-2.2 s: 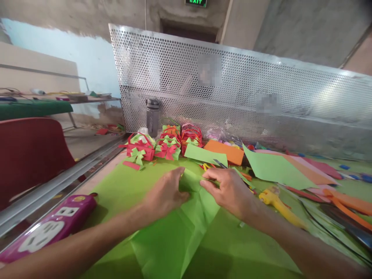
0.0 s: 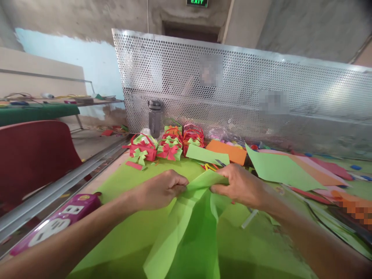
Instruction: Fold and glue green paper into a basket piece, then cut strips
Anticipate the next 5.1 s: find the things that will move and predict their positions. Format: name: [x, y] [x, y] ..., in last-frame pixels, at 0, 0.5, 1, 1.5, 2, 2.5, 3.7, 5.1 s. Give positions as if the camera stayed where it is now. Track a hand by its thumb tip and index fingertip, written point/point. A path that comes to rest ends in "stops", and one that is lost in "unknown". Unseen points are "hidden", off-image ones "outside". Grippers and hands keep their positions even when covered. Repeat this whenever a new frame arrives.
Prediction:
creased green paper sheet: [192, 229] [197, 236] [194, 245] [189, 250] [203, 236] [190, 233] [189, 215] [197, 230]
left hand: [186, 189]/[173, 195] [197, 187]/[197, 189] [188, 202]/[196, 199] [193, 199]/[200, 207] [194, 191]/[189, 192] [204, 192]/[200, 185] [189, 177]/[185, 168] [196, 187]/[195, 179]
right hand: [216, 187]/[218, 194] [212, 188]/[221, 195] [209, 193]/[215, 204] [207, 198]/[214, 207] [211, 180]/[206, 174] [207, 181]/[201, 171] [198, 185]/[197, 160] [206, 190]/[211, 194]

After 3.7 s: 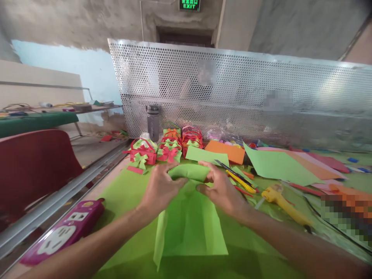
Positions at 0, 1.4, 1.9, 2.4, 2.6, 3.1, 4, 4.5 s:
creased green paper sheet: [191, 215] [198, 229] [202, 230] [203, 234] [203, 237] [195, 236] [188, 245] [185, 249]
left hand: [188, 179]/[185, 170] [196, 188]/[194, 180] [196, 190]/[197, 187] [195, 190]/[196, 186] [193, 192]/[198, 188] [182, 196]/[197, 196] [181, 201]/[199, 201] [178, 207]/[198, 198]
right hand: [198, 186]/[196, 162] [205, 190]/[210, 194] [207, 189]/[207, 191] [207, 190]/[208, 189] [214, 193]/[210, 190] [226, 199]/[206, 197] [199, 203]/[199, 199] [197, 205]/[199, 208]

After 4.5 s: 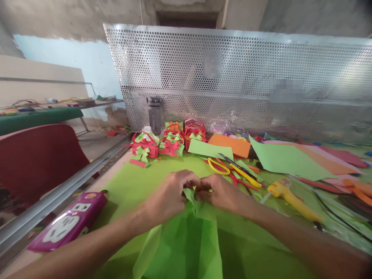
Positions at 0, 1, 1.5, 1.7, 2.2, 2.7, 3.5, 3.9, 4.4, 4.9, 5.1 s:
creased green paper sheet: [186, 242] [197, 235] [211, 234] [215, 234] [218, 233] [216, 234] [212, 238] [217, 238] [216, 243] [223, 250] [221, 250]
left hand: [179, 201]/[200, 192] [178, 192]/[196, 196] unknown
right hand: [199, 198]/[201, 201] [200, 190]/[200, 193] [205, 186]/[209, 193] [209, 184]/[211, 195] [210, 182]/[188, 182] [209, 187]/[192, 193] [199, 190]/[189, 192] [202, 191]/[189, 193] [204, 190]/[193, 197] [207, 191]/[200, 202] [207, 194]/[199, 204]

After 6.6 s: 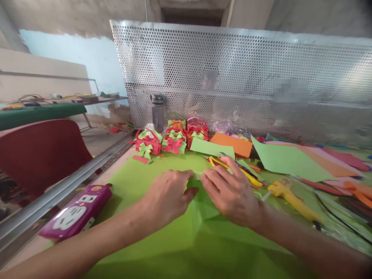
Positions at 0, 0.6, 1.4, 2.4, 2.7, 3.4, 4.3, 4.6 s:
creased green paper sheet: [208, 217] [203, 210] [197, 205] [210, 198] [211, 206] [214, 210] [215, 207] [215, 211]
left hand: [191, 187]/[191, 183] [194, 177]/[199, 172] [183, 172]/[186, 182] [192, 173]/[180, 181] unknown
right hand: [207, 180]/[204, 181] [206, 186]/[201, 182] [206, 176]/[202, 156] [232, 163]/[221, 161] [226, 170]/[220, 176] [232, 186]/[223, 192] [235, 195]/[224, 201] [228, 193]/[221, 202]

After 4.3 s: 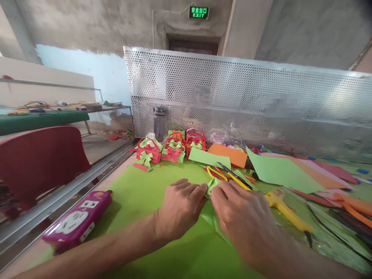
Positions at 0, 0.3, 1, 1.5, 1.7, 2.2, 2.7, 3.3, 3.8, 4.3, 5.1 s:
creased green paper sheet: [212, 213] [212, 217] [224, 223] [207, 215] [194, 216] [189, 219] [189, 221] [190, 223] [190, 224] [188, 228] [189, 224]
left hand: [208, 194]/[210, 194] [205, 193]/[206, 200] [192, 183]/[204, 182] [197, 190]/[203, 173] [199, 190]/[201, 175] [198, 187]/[201, 181] [200, 190]/[202, 183] [201, 193]/[205, 188] [202, 194]/[204, 191] [192, 191]/[205, 173] [195, 189]/[202, 167]
right hand: [230, 202]/[220, 208] [223, 199]/[217, 208] [214, 181]/[205, 176] [206, 182]/[201, 178] [202, 187]/[199, 184] [204, 189]/[201, 185] [205, 186]/[202, 189] [221, 197]/[205, 197] [222, 199]/[210, 202] [220, 201]/[208, 202] [221, 192]/[208, 191]

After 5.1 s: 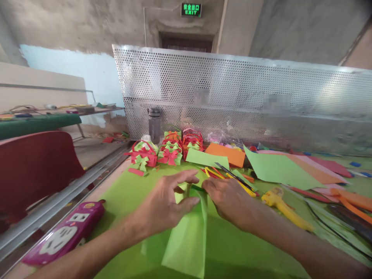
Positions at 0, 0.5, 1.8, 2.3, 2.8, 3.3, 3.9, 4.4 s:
creased green paper sheet: [187, 232] [196, 220] [204, 244] [209, 252] [211, 253] [210, 256] [211, 258] [215, 255]
left hand: [192, 195]/[199, 171] [191, 215]/[192, 170] unknown
right hand: [220, 195]/[206, 195] [211, 181]/[210, 187] [216, 197]/[207, 201] [215, 201]/[208, 208] [216, 205]/[211, 212] [215, 202]/[213, 211] [215, 204]/[213, 214] [220, 198]/[219, 207]

